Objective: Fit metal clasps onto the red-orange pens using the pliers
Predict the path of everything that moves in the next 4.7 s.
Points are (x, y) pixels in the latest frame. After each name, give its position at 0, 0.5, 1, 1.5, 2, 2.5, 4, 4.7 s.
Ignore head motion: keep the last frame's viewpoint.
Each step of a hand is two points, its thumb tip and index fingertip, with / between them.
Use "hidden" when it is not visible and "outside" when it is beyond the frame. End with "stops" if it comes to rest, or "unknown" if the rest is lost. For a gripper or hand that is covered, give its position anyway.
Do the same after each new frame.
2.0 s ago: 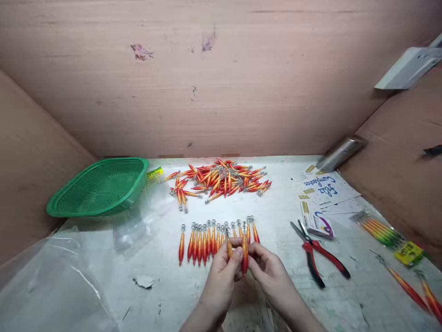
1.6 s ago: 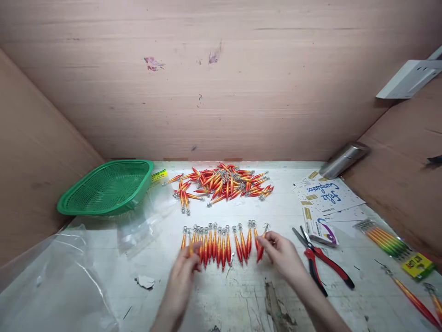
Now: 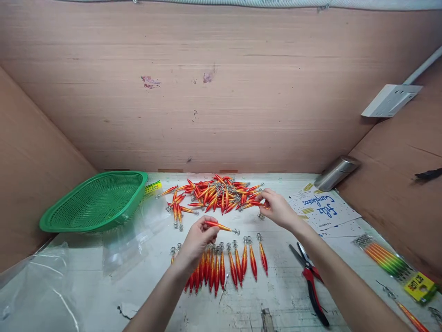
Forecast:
red and black pliers: (311, 277) (311, 277) (311, 277) (311, 277) (311, 277) (311, 277) (290, 277) (263, 286)
red-orange pen-shaped lure: (221, 227) (227, 252) (229, 255) (229, 256) (231, 258) stops
red-orange pen-shaped lure: (253, 202) (266, 248) (255, 253) (256, 256) (251, 256) (251, 258) (276, 257) (276, 257)
left hand: (221, 226)/(215, 226) (230, 256)/(230, 250) (231, 261)/(233, 252) (229, 258)/(236, 251) (239, 264)/(233, 258) (238, 268)/(230, 260) (235, 261)/(232, 261) (236, 265)/(233, 262)
right hand: (252, 202)/(254, 202) (263, 249)/(264, 249) (261, 253)/(253, 260) (262, 257)/(253, 264) (258, 262)/(249, 264) (255, 269)/(250, 264) (285, 285)/(285, 291) (258, 293)/(256, 303)

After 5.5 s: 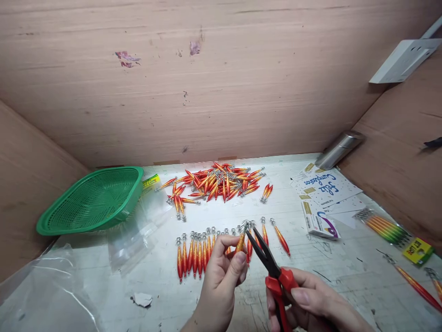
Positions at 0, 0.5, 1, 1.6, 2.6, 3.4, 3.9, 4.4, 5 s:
red and black pliers: (291, 263) (304, 260) (302, 237) stops
red-orange pen-shaped lure: (240, 244) (206, 230) (168, 261) hidden (177, 243) stops
red-orange pen-shaped lure: (282, 239) (282, 239) (282, 239) (264, 233) (261, 226) hidden hidden hidden hidden
red-orange pen-shaped lure: (265, 192) (265, 192) (265, 192) (265, 192) (265, 194) (239, 237) (239, 235) (240, 233) (244, 238)
red-orange pen-shaped lure: (269, 193) (269, 193) (269, 193) (269, 193) (268, 194) (252, 231) (255, 233) (257, 236) (267, 230)
left hand: (241, 251)/(240, 249) (209, 234)/(205, 233) (173, 258)/(163, 256) (213, 286)/(227, 263) (210, 216)/(215, 214) (247, 240)/(244, 242) (243, 238)/(249, 238) (247, 240)/(248, 242) (251, 243)/(243, 243)

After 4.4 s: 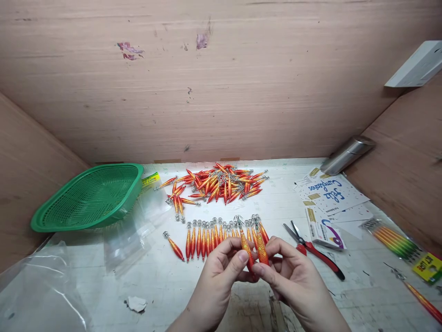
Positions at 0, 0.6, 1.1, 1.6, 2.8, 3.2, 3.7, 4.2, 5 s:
red and black pliers: (307, 247) (306, 248) (315, 254) (273, 278) (272, 276) (275, 272) (262, 270) (263, 273) (260, 274)
red-orange pen-shaped lure: (246, 248) (250, 253) (250, 255) (251, 254) (251, 260) (248, 258) (242, 250) stops
red-orange pen-shaped lure: (261, 247) (272, 239) stops
left hand: (250, 251)/(251, 252) (255, 255)/(245, 252) (256, 256)/(247, 253) (259, 258)/(246, 261) (259, 262)/(254, 262) (260, 258)/(252, 260) (253, 248)/(242, 252) (254, 253)/(241, 254) (251, 255)/(242, 257)
right hand: (255, 265)/(264, 265) (292, 244)/(295, 246) (306, 262)/(303, 261) (264, 283)/(266, 295) (267, 285)/(270, 296) (271, 276)/(273, 287) (257, 271)/(259, 287) (259, 277)/(258, 288) (257, 278)/(254, 288)

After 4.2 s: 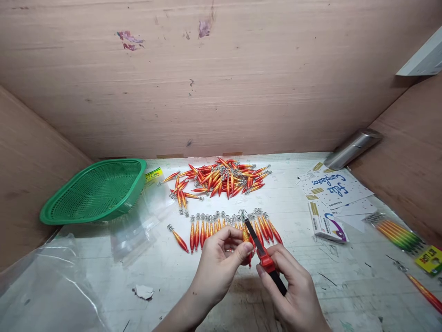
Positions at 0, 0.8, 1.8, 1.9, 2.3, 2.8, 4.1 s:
red and black pliers: (267, 263) (264, 264) (267, 266) (267, 267) (266, 268) (268, 270) (275, 272)
right hand: (263, 267)/(262, 277) (261, 268)/(258, 277) (262, 271)/(261, 280) (263, 272)/(261, 280) (261, 274)/(261, 285) (262, 273)/(266, 289) (267, 274)/(271, 291)

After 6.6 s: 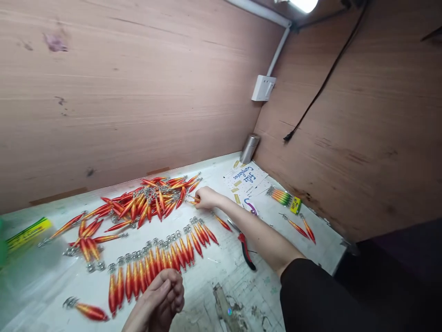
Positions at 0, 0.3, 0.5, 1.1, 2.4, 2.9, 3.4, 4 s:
red-orange pen-shaped lure: (194, 199) (195, 195) (175, 231) (169, 278) hidden (101, 293) stops
red-orange pen-shaped lure: (198, 198) (200, 197) (183, 227) (180, 275) (215, 227) stops
red-orange pen-shaped lure: (308, 229) (308, 229) (308, 229) (308, 229) (308, 229) (308, 227) (304, 232) (297, 233)
right hand: (191, 206)/(193, 201) (188, 200)/(190, 199) (174, 231)/(181, 232) (171, 286)/(175, 280) (207, 227)/(211, 222) (301, 230)/(306, 227) (296, 235)/(301, 235) (289, 229)/(292, 233)

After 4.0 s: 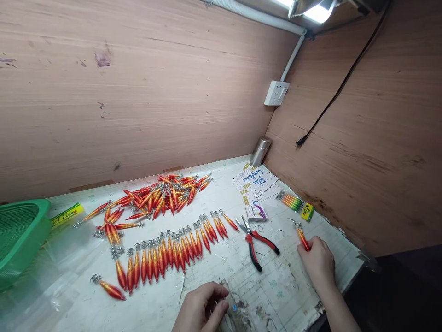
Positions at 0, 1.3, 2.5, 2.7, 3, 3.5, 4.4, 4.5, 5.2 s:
red and black pliers: (253, 239) (253, 239) (220, 264) (219, 266) (218, 267) (218, 266) (215, 264) stops
red-orange pen-shaped lure: (303, 239) (168, 266) (153, 263) (153, 264) stops
red-orange pen-shaped lure: (306, 240) (184, 260) (173, 254) (174, 255) (175, 255) (174, 255) (172, 255) (174, 254) (170, 255)
left hand: (225, 301)/(227, 302) (186, 262)/(191, 260) (176, 255)/(179, 256) (176, 257)/(180, 258) (174, 261)/(178, 260) (171, 262)/(178, 249) (173, 259)/(181, 251) (174, 259)/(183, 253) (172, 260)/(181, 247)
right hand: (298, 234)/(302, 239) (186, 279)/(197, 284) (220, 278)/(224, 279) (220, 280)/(222, 280) (220, 281)/(223, 283) (220, 280)/(223, 282) (221, 274)/(218, 281) (221, 271)/(216, 274) (223, 274)/(219, 278)

